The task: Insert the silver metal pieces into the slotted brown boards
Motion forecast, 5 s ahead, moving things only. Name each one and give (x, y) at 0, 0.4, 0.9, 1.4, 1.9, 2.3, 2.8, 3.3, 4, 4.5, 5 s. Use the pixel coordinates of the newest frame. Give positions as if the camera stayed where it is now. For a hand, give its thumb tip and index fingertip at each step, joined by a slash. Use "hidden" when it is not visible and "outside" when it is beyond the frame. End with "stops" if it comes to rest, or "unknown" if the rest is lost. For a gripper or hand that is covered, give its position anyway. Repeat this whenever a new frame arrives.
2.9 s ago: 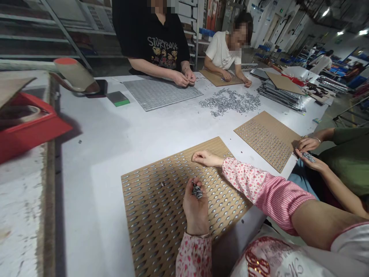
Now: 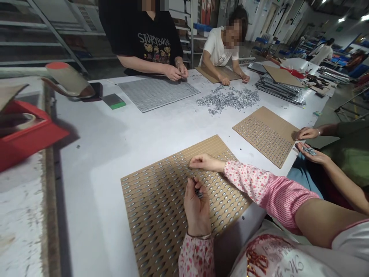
right hand: (188, 166)/(190, 168) (188, 164)/(190, 163) (189, 157)/(191, 158) (191, 179)/(191, 177) (187, 156)/(187, 157) (185, 160)/(186, 161) (189, 176)/(190, 176) (186, 154)/(185, 153) (186, 154)/(186, 155) (189, 177)/(186, 174) (188, 148)/(186, 150)

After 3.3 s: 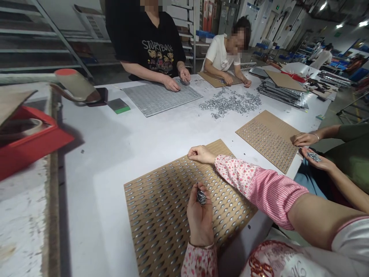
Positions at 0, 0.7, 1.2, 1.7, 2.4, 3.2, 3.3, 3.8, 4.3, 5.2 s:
handful of silver metal pieces: (201, 196) (202, 197) (200, 196) (198, 196) (201, 197) (201, 197) (200, 198) (200, 199) (200, 197) (216, 208)
left hand: (197, 189)/(196, 186) (197, 188)/(196, 184) (193, 187)/(193, 184) (194, 191)/(193, 187) (196, 188)/(195, 183) (195, 189)/(194, 181) (196, 189)/(193, 181) (195, 189)/(193, 185) (195, 189)/(194, 185) (212, 198)/(214, 196)
right hand: (189, 158)/(189, 158) (189, 158)/(190, 159) (194, 183)/(191, 179) (192, 153)/(190, 154) (189, 154)/(188, 154) (195, 153)/(194, 155) (192, 151)/(191, 152) (186, 155)/(189, 156) (187, 157)/(192, 157) (206, 167)/(204, 168)

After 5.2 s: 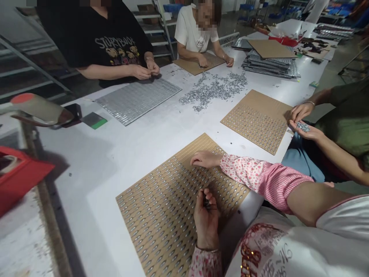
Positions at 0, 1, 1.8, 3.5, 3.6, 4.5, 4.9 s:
handful of silver metal pieces: (206, 202) (207, 193) (214, 208) hidden (207, 193) (210, 196) (210, 194)
left hand: (202, 194)/(202, 192) (203, 186)/(202, 181) (210, 200)/(210, 194) unknown
right hand: (194, 164)/(193, 166) (199, 167)/(202, 168) (203, 176)/(205, 174) (204, 184)/(204, 184) (202, 173)/(203, 173) (201, 157)/(201, 158) (205, 180)/(203, 178)

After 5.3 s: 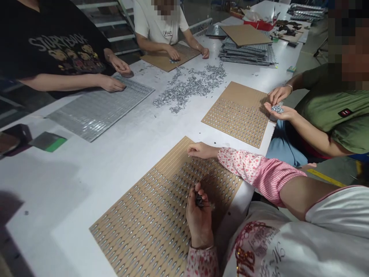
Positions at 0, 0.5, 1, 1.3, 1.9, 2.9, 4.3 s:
left hand: (194, 191)/(194, 188) (197, 191)/(196, 190) (197, 190)/(197, 190) (197, 191)/(197, 191) (199, 191)/(198, 188) (197, 184)/(198, 183) (200, 186)/(199, 182)

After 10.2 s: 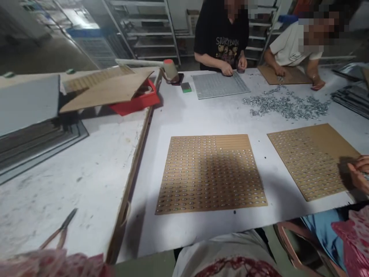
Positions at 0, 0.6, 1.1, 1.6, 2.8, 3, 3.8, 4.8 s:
handful of silver metal pieces: hidden hidden (223, 171) (231, 159) (227, 161) stops

